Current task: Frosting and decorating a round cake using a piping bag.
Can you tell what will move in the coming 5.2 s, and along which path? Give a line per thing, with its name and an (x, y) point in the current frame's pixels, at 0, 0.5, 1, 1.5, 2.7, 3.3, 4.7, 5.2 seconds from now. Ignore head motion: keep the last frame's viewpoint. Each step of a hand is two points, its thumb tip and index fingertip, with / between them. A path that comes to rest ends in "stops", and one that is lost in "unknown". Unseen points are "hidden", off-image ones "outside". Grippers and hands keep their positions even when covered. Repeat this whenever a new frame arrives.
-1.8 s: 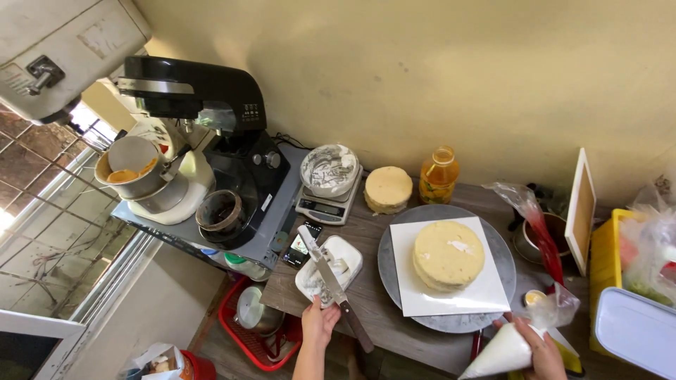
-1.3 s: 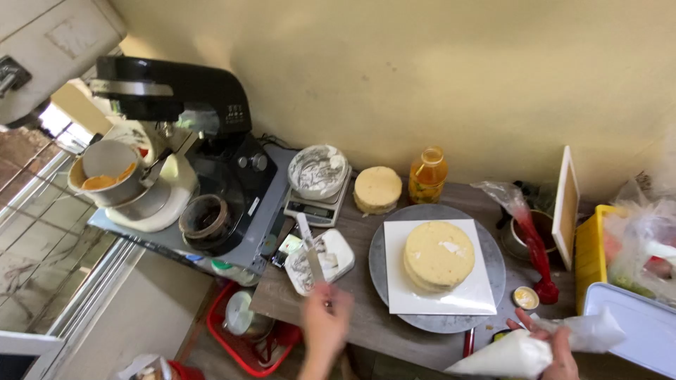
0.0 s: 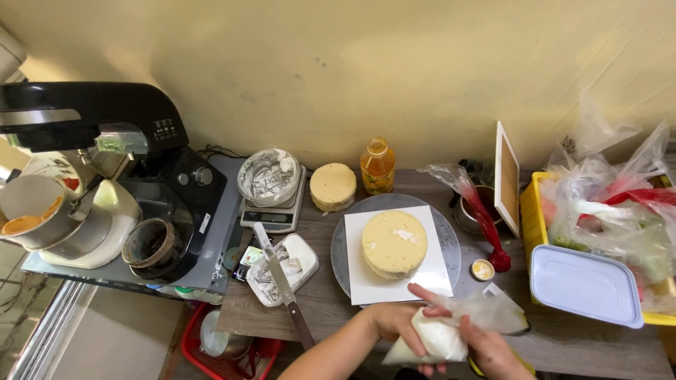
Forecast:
piping bag with white cream: (438, 336) (475, 285) (471, 284) (472, 279) (480, 268) (477, 266) (479, 263) (475, 258)
round layered cake on white board: (394, 244) (394, 244) (396, 254) (391, 257) (396, 254) (389, 255) (397, 258) (391, 256)
round grey metal turntable: (396, 254) (396, 254) (398, 265) (395, 270) stops
left hand: (432, 359)/(452, 338) (440, 370)/(436, 350) (383, 332)/(385, 327) (344, 310)/(360, 323) (314, 304)/(340, 305) (309, 304)/(338, 303) (318, 301)/(344, 314) (310, 302)/(331, 305)
right hand: (468, 321)/(431, 317) (498, 271)/(501, 270) (485, 263)/(496, 266) (491, 260)/(501, 260) (502, 253)/(514, 249) (497, 250)/(509, 247) (501, 244)/(511, 241) (497, 238)/(505, 234)

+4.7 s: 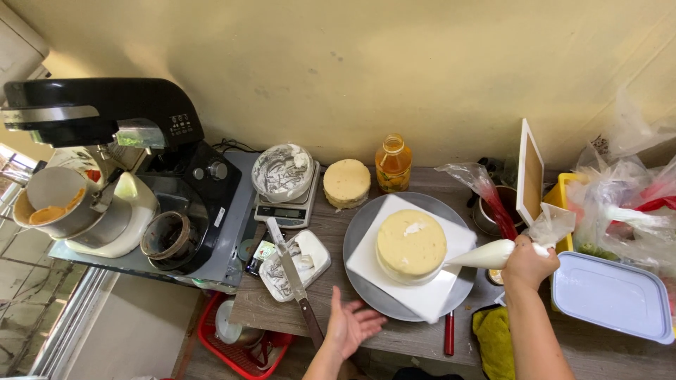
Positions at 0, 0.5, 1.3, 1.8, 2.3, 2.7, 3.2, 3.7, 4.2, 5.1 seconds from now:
piping bag with white cream: (496, 254) (492, 249) (498, 246) (514, 268) (447, 312) (450, 328) (456, 312) (470, 312) (474, 309) (486, 262)
left hand: (330, 285)/(355, 300) (322, 286)/(343, 290) (338, 293)/(369, 303) (353, 286)/(346, 282) (434, 333)/(459, 338) (435, 346)/(463, 360) (454, 343)/(448, 300) (464, 340)/(449, 289) (465, 328)/(467, 308) (387, 328)/(393, 311)
right hand: (521, 236)/(531, 233) (516, 230)/(526, 226) (524, 227)/(534, 222) (558, 243)/(547, 251) (489, 303)/(442, 270) (470, 308)/(445, 285) (479, 284)/(457, 286) (489, 287)/(470, 277) (488, 304)/(473, 296) (507, 243)/(506, 238)

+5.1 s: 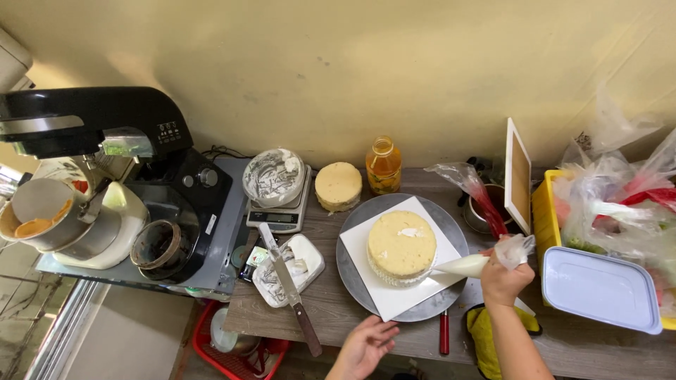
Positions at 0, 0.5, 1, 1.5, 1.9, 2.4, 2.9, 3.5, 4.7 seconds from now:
piping bag with white cream: (477, 264) (475, 260) (475, 255) (476, 251) (476, 248) (471, 244) (473, 241) (501, 263) (440, 304)
left hand: (382, 333)/(388, 315) (339, 303)/(364, 311) (316, 293)/(345, 296) (317, 292)/(341, 297) (316, 287)/(342, 295) (311, 287)/(336, 290) (321, 290)/(349, 298) (364, 303)/(333, 280) (376, 162)/(394, 189)
right hand: (497, 244)/(496, 239) (497, 236)/(492, 235) (498, 227)/(495, 229) (503, 224)/(497, 224) (502, 217)/(497, 220) (493, 212)/(490, 212) (494, 208)/(491, 211) (511, 236)/(511, 225) (442, 310)/(414, 276)

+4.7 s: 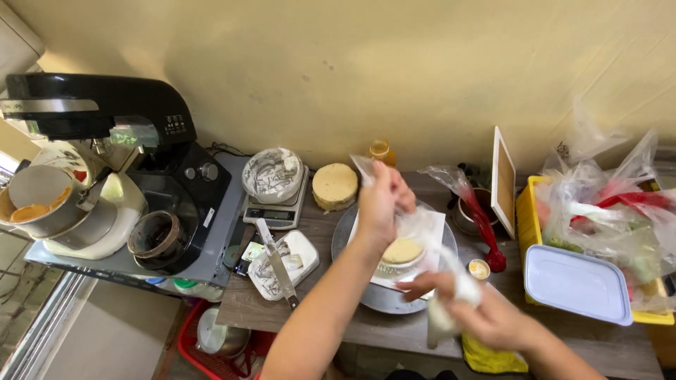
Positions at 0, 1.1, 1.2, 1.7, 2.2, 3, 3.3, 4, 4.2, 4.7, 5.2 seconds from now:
piping bag with white cream: (441, 296) (508, 269) (507, 268) (510, 262) (511, 256) (507, 245) (509, 244) (506, 237) (501, 233) (508, 225) (491, 279)
round grey metal turntable: (393, 262) (403, 267) stops
left hand: (383, 159)/(399, 185) (367, 324)/(374, 317) (355, 317)/(358, 312) (328, 300)/(346, 306) (320, 296)/(338, 299) (330, 296)/(350, 306) (332, 297)/(347, 303) (337, 300)/(358, 308) (339, 300)/(359, 309) (338, 293)/(358, 300) (364, 311)/(378, 315)
right hand: (443, 301)/(417, 267) (519, 241)/(487, 259) (518, 239)/(488, 257) (520, 233)/(495, 249) (515, 226)/(493, 244) (511, 214)/(497, 228) (511, 211)/(496, 226) (495, 205)/(486, 222) (485, 202)/(477, 218) (494, 193)/(483, 211) (492, 250)/(490, 243)

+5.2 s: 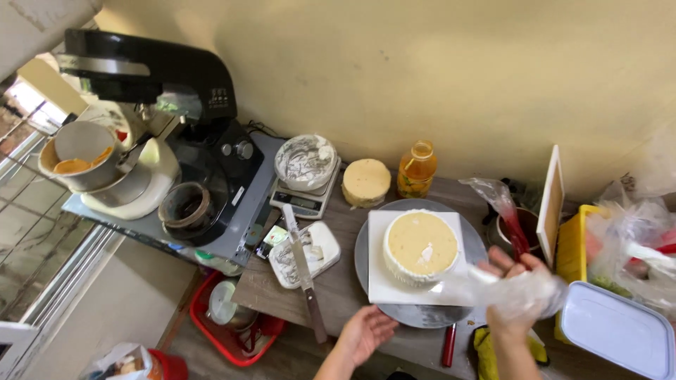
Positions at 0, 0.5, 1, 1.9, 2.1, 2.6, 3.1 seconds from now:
piping bag with white cream: (512, 291) (507, 312) (513, 300) (511, 264) (508, 259) (402, 256) (245, 247)
left hand: (372, 301)/(385, 307) (397, 314)/(410, 324) (365, 304)/(380, 311) (333, 285)/(350, 281) (347, 291)/(362, 292) (383, 308)/(357, 277) (264, 248)/(274, 253)
right hand: (520, 262)/(517, 255) (504, 291)/(479, 288) (497, 262)/(483, 276) (495, 226)/(495, 251) (497, 227)/(499, 247) (416, 257)/(409, 262) (289, 298)/(286, 288)

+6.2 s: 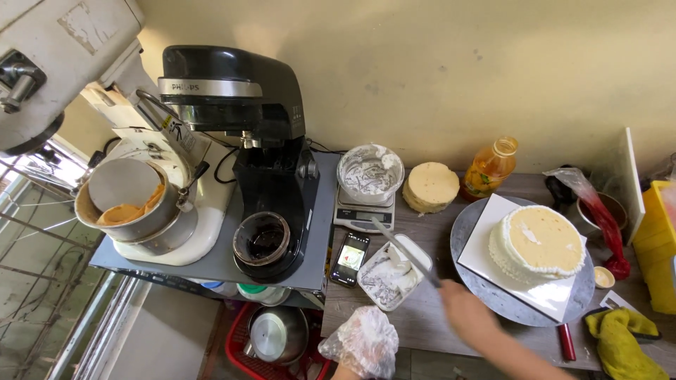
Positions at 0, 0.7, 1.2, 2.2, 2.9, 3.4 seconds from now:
piping bag with white cream: (362, 340) (372, 319) (366, 325) (374, 323) (388, 319) (378, 329)
long spatula with wooden handle: (419, 266) (450, 281) (452, 308) (476, 266) (457, 283) (452, 316)
left hand: outside/(379, 367) (397, 315)/(393, 298) (389, 322)/(384, 306) (399, 313)/(396, 319) (411, 303)/(411, 303) (405, 314)/(396, 299)
right hand: (446, 295)/(445, 287) (480, 300)/(457, 274) (471, 322)/(457, 302) (500, 279)/(471, 257) (456, 279)/(446, 281) (470, 330)/(455, 310)

